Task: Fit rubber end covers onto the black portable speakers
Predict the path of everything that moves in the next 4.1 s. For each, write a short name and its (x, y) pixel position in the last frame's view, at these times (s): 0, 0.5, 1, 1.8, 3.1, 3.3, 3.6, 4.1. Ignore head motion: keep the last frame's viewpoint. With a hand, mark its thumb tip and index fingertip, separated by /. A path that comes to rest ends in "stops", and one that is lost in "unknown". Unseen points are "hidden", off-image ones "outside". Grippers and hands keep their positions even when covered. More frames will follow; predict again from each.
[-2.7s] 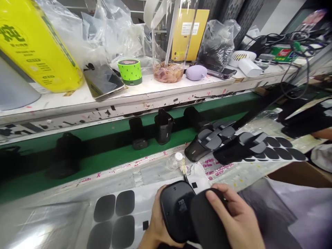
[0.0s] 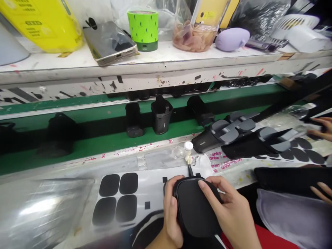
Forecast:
black portable speaker: (196, 211) (192, 218) (194, 214) (194, 214) (202, 222) (206, 221) stops
black rubber end cover: (198, 207) (217, 198) (179, 176) (175, 178) (225, 222) (215, 223) (213, 223) (212, 222)
left hand: (172, 194)/(181, 179) (184, 212)/(183, 189) (170, 208)/(165, 191) (170, 181)/(167, 172) (190, 205)/(195, 188) (181, 198)/(200, 191) (183, 196)/(201, 190) (183, 195)/(201, 190)
right hand: (199, 184)/(203, 188) (220, 172)/(219, 174) (185, 174)/(183, 166) (181, 180)/(179, 173) (228, 193)/(229, 196) (217, 202)/(221, 209) (213, 203)/(217, 208) (213, 203)/(218, 207)

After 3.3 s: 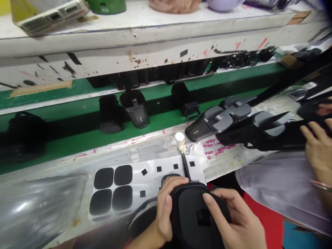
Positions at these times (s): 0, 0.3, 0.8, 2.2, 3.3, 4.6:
black portable speaker: (192, 216) (194, 216) (194, 216) (193, 220) (194, 224) (191, 221)
black rubber end cover: (201, 216) (199, 216) (198, 215) (196, 217) (198, 222) (195, 217)
left hand: (167, 195)/(188, 185) (169, 192)/(189, 184) (170, 191)/(189, 183) (175, 197)/(188, 186) (170, 193)/(189, 187) (185, 206)/(190, 186)
right hand: (204, 195)/(208, 201) (201, 196)/(205, 201) (200, 197)/(205, 199) (198, 198)/(203, 202) (201, 198)/(205, 203) (198, 197)/(203, 199)

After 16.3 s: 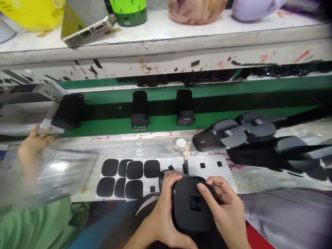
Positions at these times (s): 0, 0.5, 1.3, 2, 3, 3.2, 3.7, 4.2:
black portable speaker: (192, 204) (180, 197) (184, 199) (182, 194) (180, 192) (180, 192) (179, 190) (180, 195)
black rubber end cover: (195, 204) (205, 207) (190, 205) (188, 197) (184, 194) (183, 194) (182, 192) (180, 196)
left hand: outside/(180, 177) (164, 180)/(175, 169) (167, 183)/(183, 176) (166, 178)/(179, 171) (172, 191)/(177, 168) (171, 192)/(177, 169) (173, 196)/(173, 160) (171, 196)/(173, 165)
right hand: (199, 181)/(207, 189) (207, 175)/(210, 184) (196, 184)/(205, 193) (193, 178)/(201, 185) (191, 177)/(197, 181) (190, 177)/(196, 182) (190, 179)/(196, 180) (176, 211)/(202, 170)

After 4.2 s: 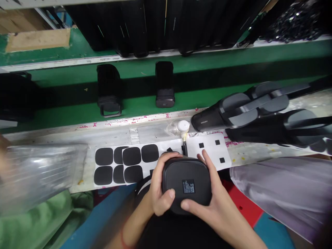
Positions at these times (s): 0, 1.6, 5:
black portable speaker: (187, 185) (184, 194) hidden
black rubber end cover: (187, 186) (184, 194) hidden
left hand: (179, 192)/(177, 154) (173, 177)/(179, 166) unknown
right hand: (183, 200)/(207, 153) (201, 164)/(183, 154) outside

